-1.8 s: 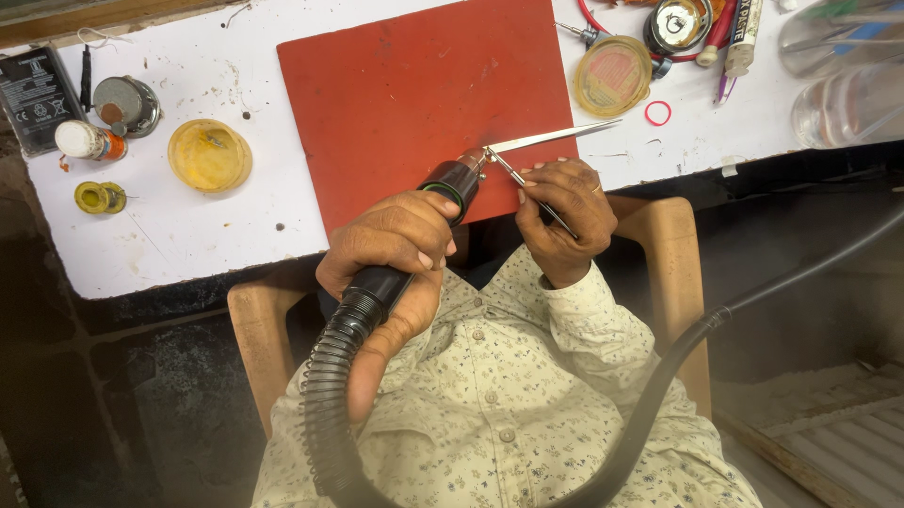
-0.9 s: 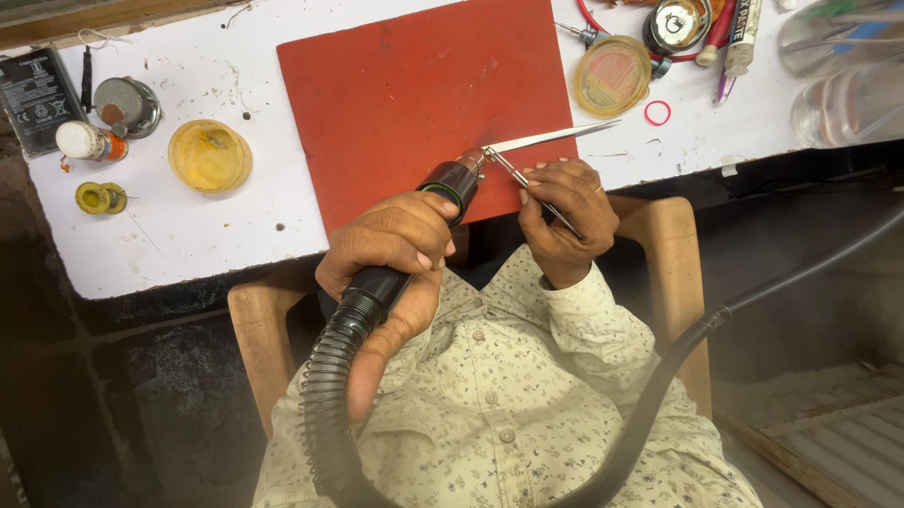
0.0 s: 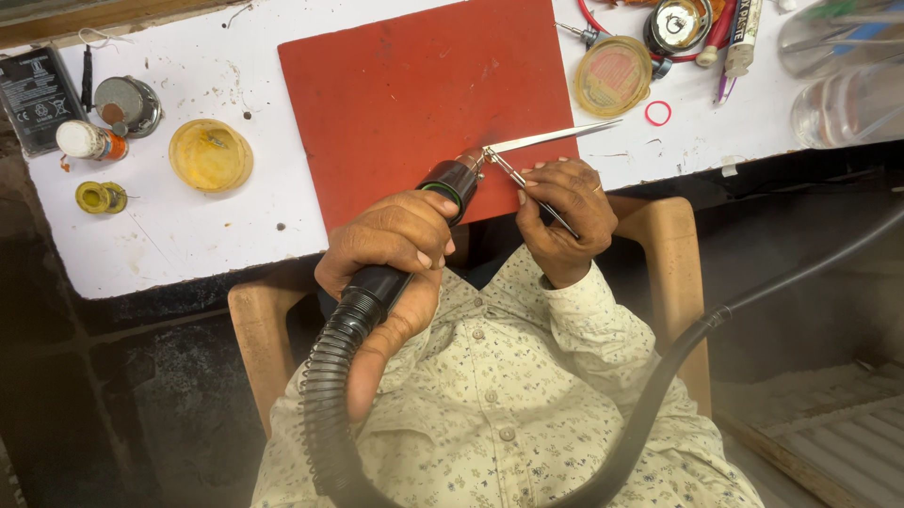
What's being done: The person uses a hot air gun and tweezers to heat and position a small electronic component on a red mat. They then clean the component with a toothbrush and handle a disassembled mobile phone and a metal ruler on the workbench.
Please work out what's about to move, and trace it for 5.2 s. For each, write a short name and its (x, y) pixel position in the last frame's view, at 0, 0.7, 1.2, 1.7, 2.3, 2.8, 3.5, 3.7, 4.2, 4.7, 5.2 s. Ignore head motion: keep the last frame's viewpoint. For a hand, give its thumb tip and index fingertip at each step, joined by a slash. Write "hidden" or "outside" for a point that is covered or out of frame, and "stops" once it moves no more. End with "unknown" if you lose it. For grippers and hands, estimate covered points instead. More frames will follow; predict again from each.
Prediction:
black hot air gun: (412, 234) (413, 234) (414, 234) (448, 229) (448, 227) stops
curved metal tweezers: (534, 193) (530, 193) (529, 192) (589, 185) (581, 185) (578, 183) (576, 179) stops
small electronic component with thin wires: (487, 154) (488, 154) (490, 158) (526, 148) (526, 148) (520, 139) stops
left hand: (357, 394)/(410, 258) (359, 395)/(412, 259) (358, 396)/(412, 259) (386, 413)/(446, 257) (384, 415)/(442, 257) (383, 416)/(444, 255) (385, 408)/(445, 251) stops
right hand: (523, 190)/(530, 188) (523, 188)/(527, 191) (524, 186)/(527, 189) (576, 176)/(585, 178) (565, 181)/(572, 181) (564, 179)/(571, 179) (565, 176)/(573, 176) (564, 175)/(571, 175) (561, 176)/(568, 176) stops

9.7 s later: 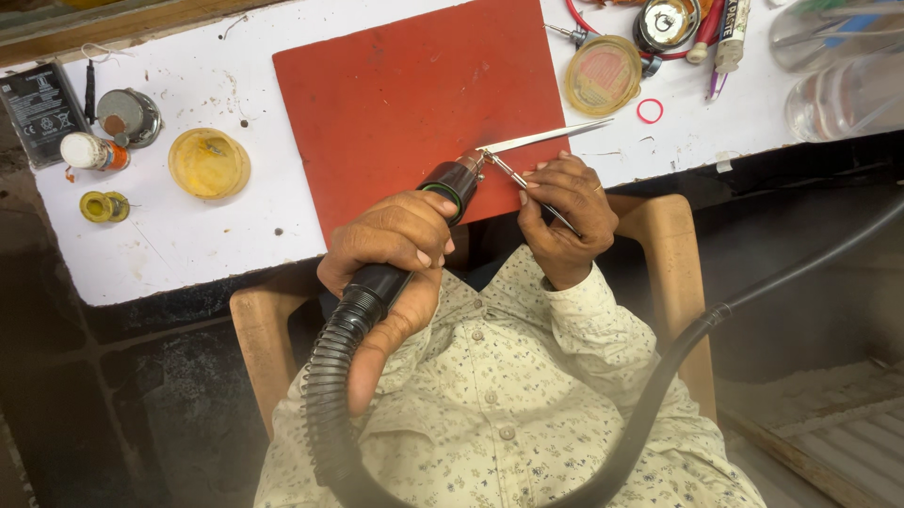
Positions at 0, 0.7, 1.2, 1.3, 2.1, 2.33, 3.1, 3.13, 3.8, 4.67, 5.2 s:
curved metal tweezers: (534, 192) (535, 192) (537, 192) (536, 192) (535, 192) (533, 192) (536, 189) (540, 189) (555, 209) (544, 211) (543, 210)
small electronic component with thin wires: (486, 157) (485, 156) (484, 155) (484, 155) (485, 157) (487, 158) (499, 176) (499, 176) (499, 176) (494, 177) (490, 175)

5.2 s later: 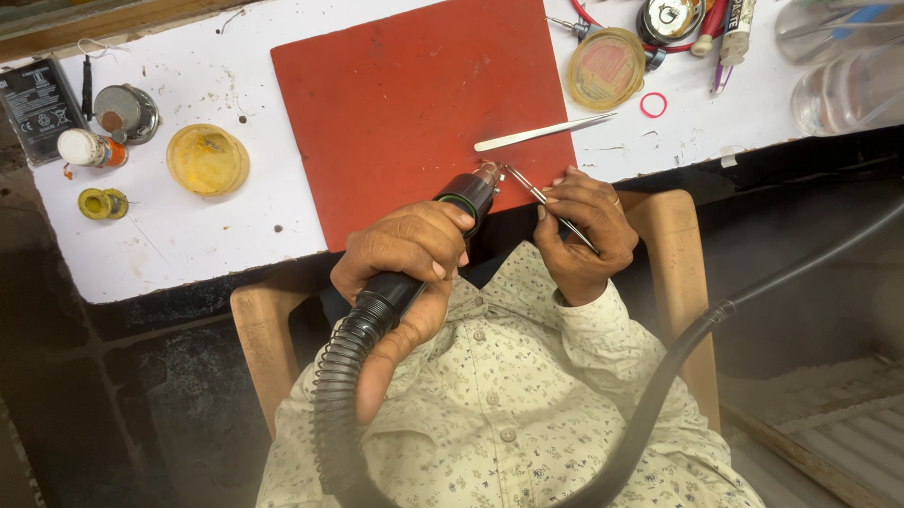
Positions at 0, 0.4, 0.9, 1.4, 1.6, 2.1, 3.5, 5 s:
black hot air gun: (425, 244) (424, 245) (421, 246) (421, 246) (420, 246) (418, 247) (378, 135) (801, 154)
curved metal tweezers: (552, 207) (548, 208) (556, 211) (554, 210) (554, 210) (555, 212) (550, 202) (716, 238)
small electronic component with thin wires: (500, 171) (496, 165) (494, 163) (495, 163) (495, 165) (496, 177) (458, 161) hidden
right hand: (544, 204)/(549, 205) (543, 204)/(546, 206) (545, 208)/(550, 207) (545, 208)/(549, 208) (545, 207)/(549, 209) (546, 206)/(550, 207) (567, 213)/(605, 176) (847, 298)/(813, 242)

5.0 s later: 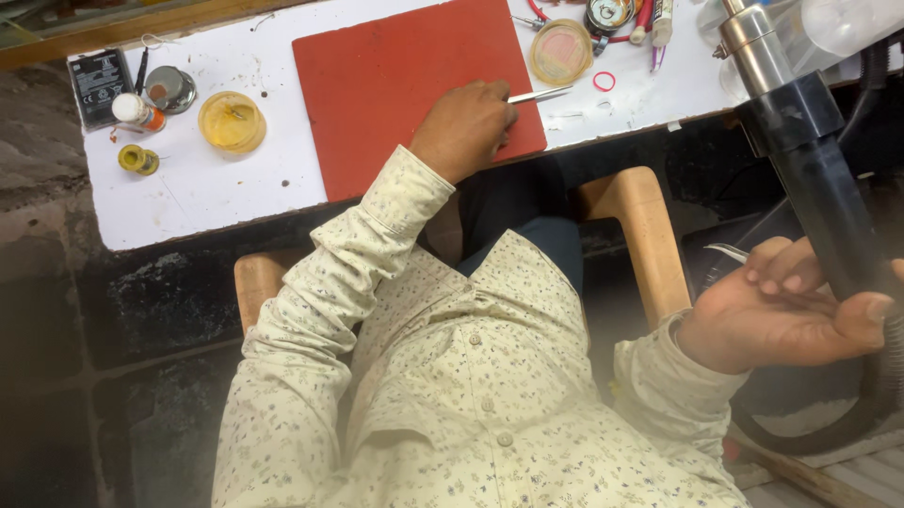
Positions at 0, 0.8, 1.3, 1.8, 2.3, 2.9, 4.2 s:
black hot air gun: (808, 169) (761, 167) (747, 167) (690, 165) (655, 156) (633, 156) outside
curved metal tweezers: (737, 255) (711, 253) (701, 252) (666, 250) (641, 248) (628, 245) outside
left hand: (501, 136)/(497, 129) (501, 131)/(487, 124) (438, 74)/(435, 63) (446, 89)/(443, 89) (460, 101)/(457, 101) (467, 111)/(461, 114) (405, 113)/(399, 110)
right hand: (885, 302)/(837, 254) (840, 284)/(840, 248) (826, 275)/(826, 251) (776, 261)/(762, 215) (730, 247)/(725, 206) (713, 242)/(706, 203) outside

